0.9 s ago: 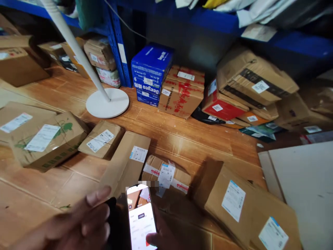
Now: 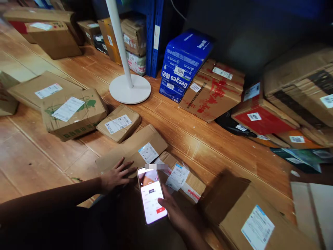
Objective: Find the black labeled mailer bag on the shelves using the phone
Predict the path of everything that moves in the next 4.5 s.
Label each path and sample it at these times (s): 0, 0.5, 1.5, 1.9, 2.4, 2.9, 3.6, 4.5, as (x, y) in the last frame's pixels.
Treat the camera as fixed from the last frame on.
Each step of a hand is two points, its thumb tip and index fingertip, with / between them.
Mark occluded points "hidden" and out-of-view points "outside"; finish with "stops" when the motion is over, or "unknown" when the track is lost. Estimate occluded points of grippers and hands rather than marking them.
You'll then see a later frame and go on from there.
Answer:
smartphone with lit screen: (152, 194) (147, 182) (148, 185) (155, 182) (179, 173) (174, 174) stops
left hand: (124, 186)/(134, 180) (121, 186)/(124, 184) (120, 187)/(123, 184) (107, 191)/(115, 174) (105, 183)/(113, 167) (105, 183)/(113, 168) (105, 182)/(113, 167) (111, 184)/(118, 172)
right hand: (158, 200)/(151, 183) (154, 181)/(146, 171) (150, 209)/(148, 178) (156, 202)/(157, 173) (177, 185)/(183, 165) (172, 188)/(180, 164) (172, 186)/(181, 164) (172, 189)/(178, 166)

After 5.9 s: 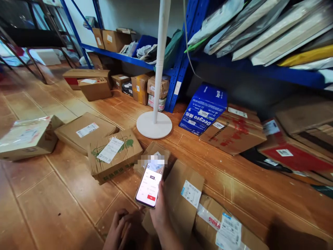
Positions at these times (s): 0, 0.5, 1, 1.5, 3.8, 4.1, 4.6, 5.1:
smartphone with lit screen: (150, 183) (151, 179) (151, 175) (153, 185) (15, 214) (82, 156) (87, 147) (86, 148)
left hand: (129, 224)/(133, 216) (133, 218)/(138, 211) (133, 218)/(138, 213) (132, 221)/(137, 213) unknown

